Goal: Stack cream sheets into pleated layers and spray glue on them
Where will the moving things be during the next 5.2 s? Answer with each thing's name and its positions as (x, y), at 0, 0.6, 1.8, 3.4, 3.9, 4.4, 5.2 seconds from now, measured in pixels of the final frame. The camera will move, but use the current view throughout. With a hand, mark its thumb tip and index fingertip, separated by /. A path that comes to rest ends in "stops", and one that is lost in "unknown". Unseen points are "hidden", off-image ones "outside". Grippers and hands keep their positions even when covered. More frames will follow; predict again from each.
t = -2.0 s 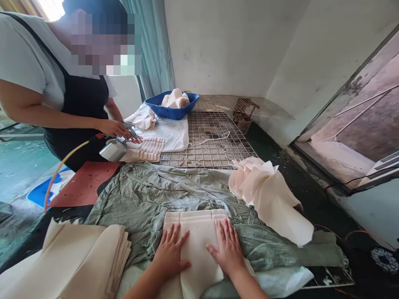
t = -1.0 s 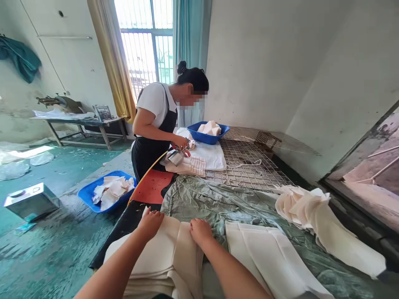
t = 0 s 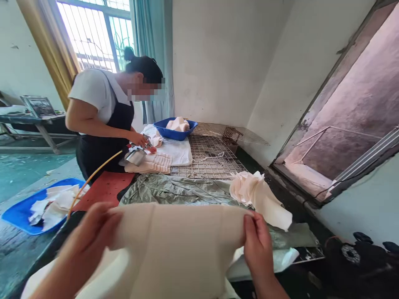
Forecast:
cream fabric sheet: (181, 245) (216, 245) (223, 248) (223, 248) (223, 248) hidden hidden
cream fabric sheet: hidden (128, 245) (128, 245) outside (102, 294) (216, 246) (222, 258)
left hand: (133, 209)/(134, 207) (189, 228)/(191, 229) (212, 292)/(201, 240) unknown
right hand: (243, 215)/(239, 213) (239, 225)/(232, 223) (226, 264)/(229, 230) (103, 261)/(95, 268) (200, 233)/(198, 232) (244, 217)/(237, 215) (242, 226)/(238, 229)

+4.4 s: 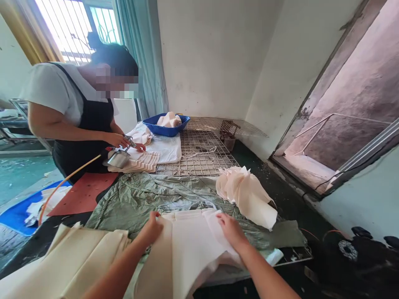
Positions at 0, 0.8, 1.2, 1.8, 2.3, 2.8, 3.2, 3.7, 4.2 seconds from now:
cream fabric sheet: (187, 253) (196, 265) (195, 265) (191, 264) (192, 265) (193, 271) stops
left hand: (161, 223)/(163, 213) (164, 249)/(169, 239) (163, 242)/(168, 230) (166, 241)/(168, 230) (162, 235)/(164, 228) (178, 277)/(178, 240) outside/(179, 245) outside/(166, 256) (53, 271)/(72, 254)
right hand: (221, 220)/(214, 218) (221, 229)/(216, 232) (221, 233)/(216, 235) (211, 229)/(206, 228) (211, 230)/(206, 225) (201, 263)/(203, 233) (201, 280)/(200, 238) (195, 268)/(200, 238) unknown

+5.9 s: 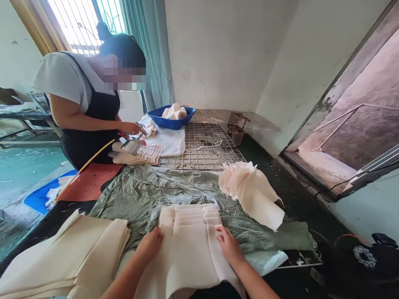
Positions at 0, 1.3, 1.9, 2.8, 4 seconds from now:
cream fabric sheet: (72, 256) (72, 256) (31, 277) outside (192, 264)
left hand: (161, 234)/(163, 236) outside/(175, 251) (102, 242)/(115, 233) (37, 246)/(55, 222) (168, 244)/(173, 239)
right hand: (220, 234)/(215, 230) (205, 285)/(206, 242) (121, 249)/(125, 229) (196, 265)/(210, 239) (218, 241)/(207, 235)

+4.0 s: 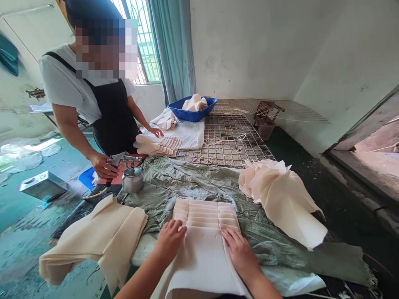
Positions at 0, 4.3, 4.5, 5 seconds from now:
metal glue spray gun: (131, 173) (251, 246) (240, 235) (252, 233)
left hand: (180, 234)/(185, 230) (218, 256)/(223, 247) (216, 254)/(223, 246) (213, 253)/(223, 247)
right hand: (231, 242)/(220, 232) (244, 241)/(245, 234) (232, 224)/(234, 225) (242, 222)/(244, 218)

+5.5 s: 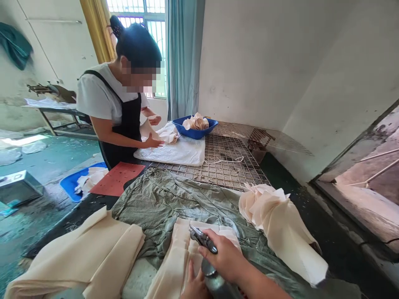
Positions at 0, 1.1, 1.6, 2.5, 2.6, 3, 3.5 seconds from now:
metal glue spray gun: (209, 256) (219, 277) (257, 288) (228, 285) (220, 279) (217, 273) (273, 283)
right hand: (202, 249)/(198, 239) (212, 272)/(206, 255) (251, 284)/(243, 264) (220, 278)/(213, 263) (211, 275)/(205, 261) (209, 267)/(202, 253) (260, 268)/(255, 254)

